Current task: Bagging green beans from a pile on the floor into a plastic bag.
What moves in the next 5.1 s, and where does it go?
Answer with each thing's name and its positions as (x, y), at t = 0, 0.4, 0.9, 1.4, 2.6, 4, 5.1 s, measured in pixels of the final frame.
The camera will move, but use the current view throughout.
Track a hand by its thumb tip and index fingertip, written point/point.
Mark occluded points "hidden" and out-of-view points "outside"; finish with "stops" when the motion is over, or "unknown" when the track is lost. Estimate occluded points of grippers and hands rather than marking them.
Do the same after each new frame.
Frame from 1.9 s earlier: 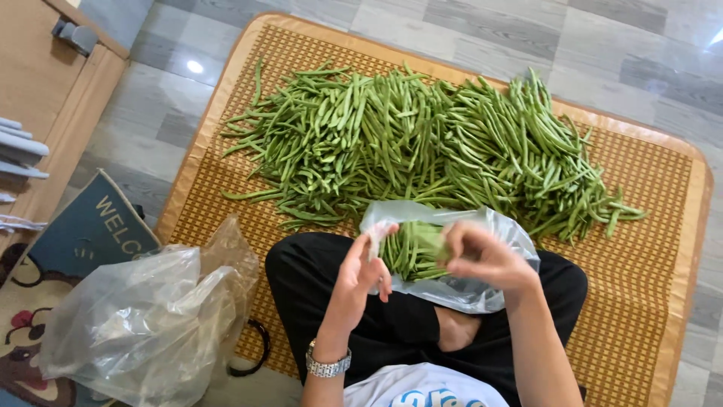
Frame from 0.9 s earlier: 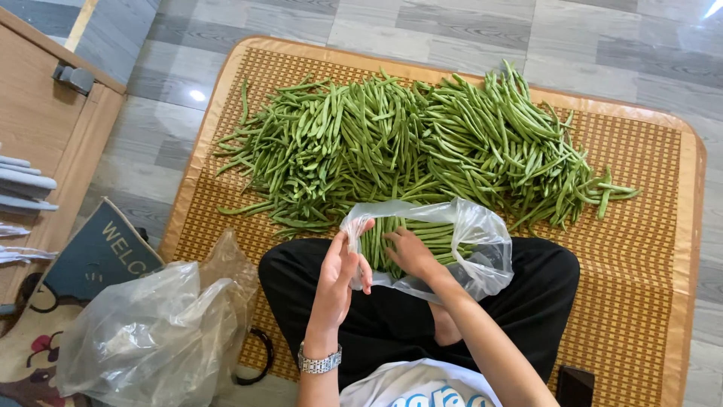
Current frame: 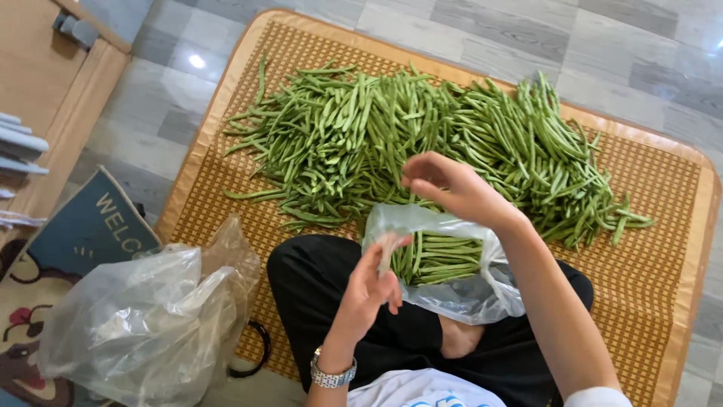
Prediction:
clear plastic bag of green beans: (447, 263) (416, 245) (398, 235) (400, 239) (441, 260) (470, 266) (466, 266)
small bunch of green beans: hidden hidden hidden (359, 110) (476, 167) (449, 238) hidden
left hand: (393, 273)/(399, 236) (380, 272)/(402, 239) (374, 262)/(401, 238) (375, 265)/(397, 238) (383, 266)/(396, 233) (389, 260)/(390, 228) (390, 262)/(392, 230)
right hand: (412, 185)/(403, 174) (365, 138)/(361, 118) (343, 123)/(351, 108) (349, 128)/(356, 113) (443, 184)/(429, 182) (458, 242)/(454, 233) (442, 247)/(438, 240)

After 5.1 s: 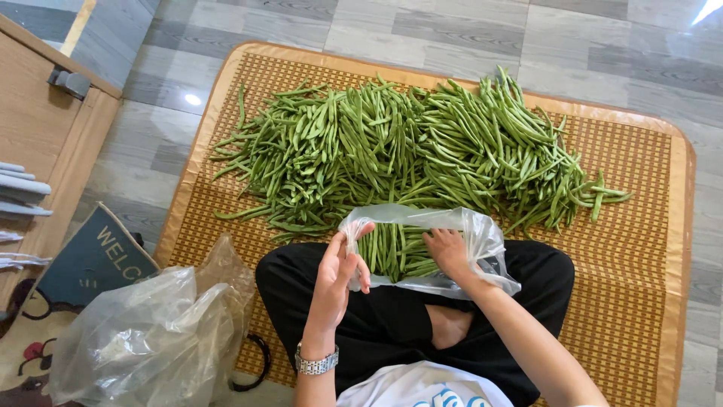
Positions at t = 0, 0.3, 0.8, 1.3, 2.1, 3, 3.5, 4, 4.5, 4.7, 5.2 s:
pair of green beans: hidden hidden hidden hidden hidden (358, 131) (362, 135) (368, 137) (386, 244) (405, 247) (429, 258)
left hand: (353, 252)/(359, 224) (353, 251)/(357, 225) (350, 252)/(358, 224) (353, 255)/(367, 229) (343, 252)/(362, 231) (341, 254)/(363, 234) (342, 256)/(363, 232) (346, 262)/(361, 234) (342, 252)/(345, 224) (336, 250)/(347, 223) (341, 246)/(347, 216)
right hand: (430, 243)/(425, 237) (431, 254)/(429, 240) (413, 266)/(420, 245) (358, 191)/(359, 167) (355, 146)/(359, 133) (372, 150)/(365, 146) (374, 147)/(367, 148) (384, 144)/(379, 142) (402, 249)/(396, 248) (425, 257)/(418, 256) (443, 268)/(432, 265)

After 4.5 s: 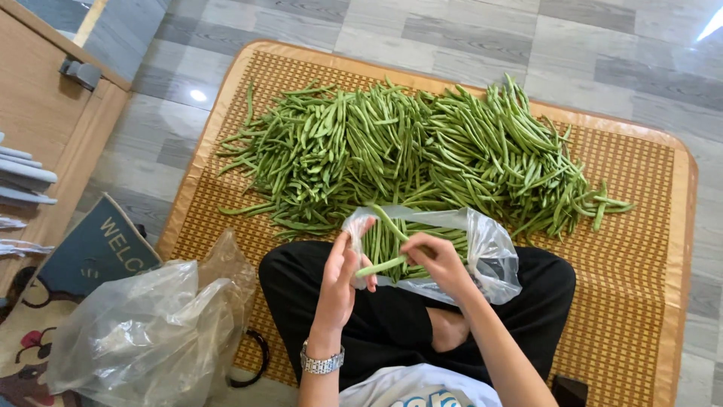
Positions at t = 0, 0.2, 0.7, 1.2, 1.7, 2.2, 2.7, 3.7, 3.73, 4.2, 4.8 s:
pair of green beans: (393, 244) (411, 248) (435, 260) (443, 258) hidden hidden hidden hidden hidden hidden hidden
left hand: (352, 249)/(355, 222) (346, 247)/(356, 221) (352, 243)/(357, 215) (355, 243)/(359, 214) (357, 243)/(363, 215) (361, 245)/(365, 216) (364, 245)/(370, 218) (352, 247)/(356, 230) (349, 246)/(352, 232) (350, 171)/(347, 167) (350, 153)/(382, 130)
right hand: (409, 250)/(403, 248) (431, 259)/(424, 257) (449, 270)/(438, 267) (465, 265)/(454, 269) (458, 271)/(457, 261) (452, 262)/(454, 259) (434, 255)/(432, 256) (426, 271)/(428, 263) (426, 275)/(430, 262) (414, 264)/(419, 242) (412, 257)/(411, 245)

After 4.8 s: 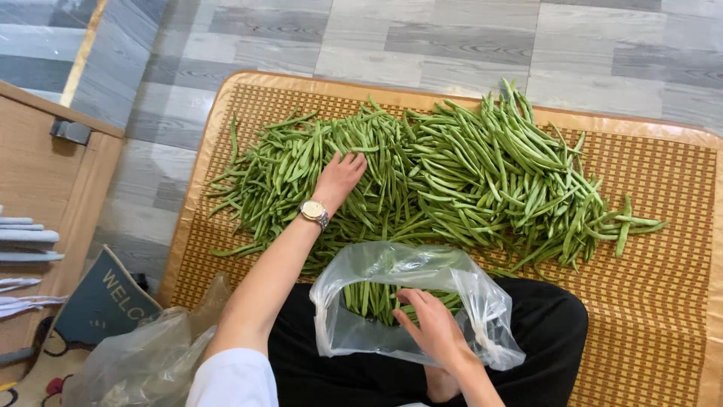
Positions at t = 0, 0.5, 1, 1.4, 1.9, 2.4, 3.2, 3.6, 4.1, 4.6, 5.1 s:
clear plastic bag of green beans: (411, 303) (411, 302) (412, 303) (407, 300) (402, 308) (410, 309) (435, 326) (440, 316) (453, 303) (460, 298) (459, 301)
small bunch of green beans: hidden hidden (353, 153) (349, 174) (283, 230) (437, 294) hidden hidden hidden hidden hidden
left hand: (335, 188)/(367, 161) (342, 181)/(363, 164) (345, 176)/(361, 165) (345, 173)/(347, 174) (295, 248)/(292, 248) (427, 302)/(441, 295) (417, 247)/(425, 242) (440, 306)/(435, 303) (422, 204)/(451, 188) (435, 193)/(439, 186) (439, 193)/(439, 188)
right hand: (396, 312)/(396, 296) (402, 310)/(405, 299) (406, 311)/(407, 297) (406, 328)/(408, 305) (466, 335)/(494, 293) (498, 337)/(498, 301) outside/(469, 380) (510, 402)/(487, 367) (516, 379)/(491, 353) (519, 378)/(494, 350) (524, 378)/(496, 348)

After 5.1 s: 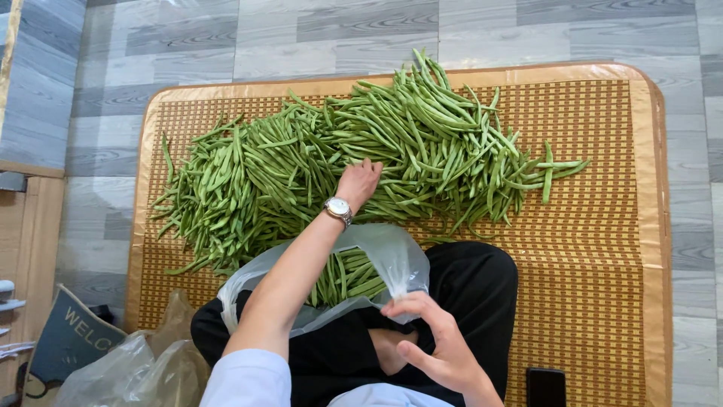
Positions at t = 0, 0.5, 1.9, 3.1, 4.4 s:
clear plastic bag of green beans: (342, 277) (325, 293) (326, 293) (328, 291) (312, 299)
small bunch of green beans: (381, 167) (354, 170) (372, 267) hidden hidden
left hand: (372, 175)/(372, 169) (322, 198)/(338, 182) (362, 286)/(364, 279) (345, 277)/(353, 245) (255, 214)/(255, 214)
right hand: (399, 339)/(387, 315) (417, 337)/(406, 312) (406, 359)/(397, 331) (396, 370)/(389, 340) (388, 340)/(382, 316)

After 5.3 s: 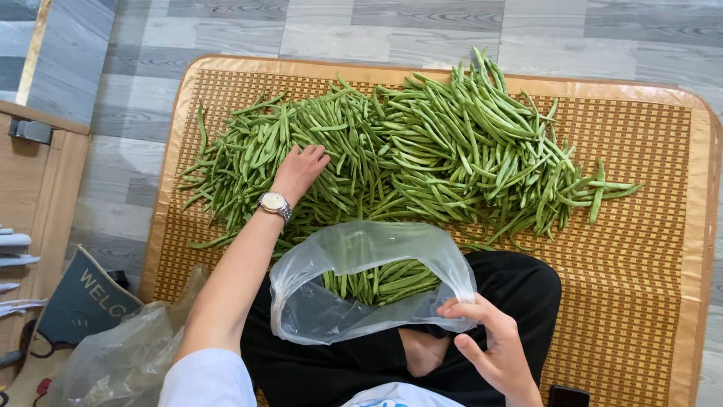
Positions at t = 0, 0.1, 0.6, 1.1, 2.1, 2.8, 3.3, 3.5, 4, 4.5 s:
clear plastic bag of green beans: (371, 283) (371, 283) (373, 282) (372, 287) (369, 302) stops
small bunch of green beans: hidden hidden hidden (314, 169) (395, 262) hidden hidden hidden hidden hidden
left hand: (302, 173)/(324, 157) (303, 174)/(325, 158) (302, 175)/(322, 161) (284, 185)/(306, 164) (368, 281)/(387, 265) (396, 232)/(403, 221) (401, 237)/(406, 226) (400, 243)/(409, 233) (405, 243)/(411, 237) (411, 268)/(418, 263)
right hand: (460, 335)/(445, 315) (459, 335)/(445, 314) (461, 336)/(447, 313) (463, 332)/(453, 308) (456, 343)/(452, 318) (460, 353)/(453, 327) stops

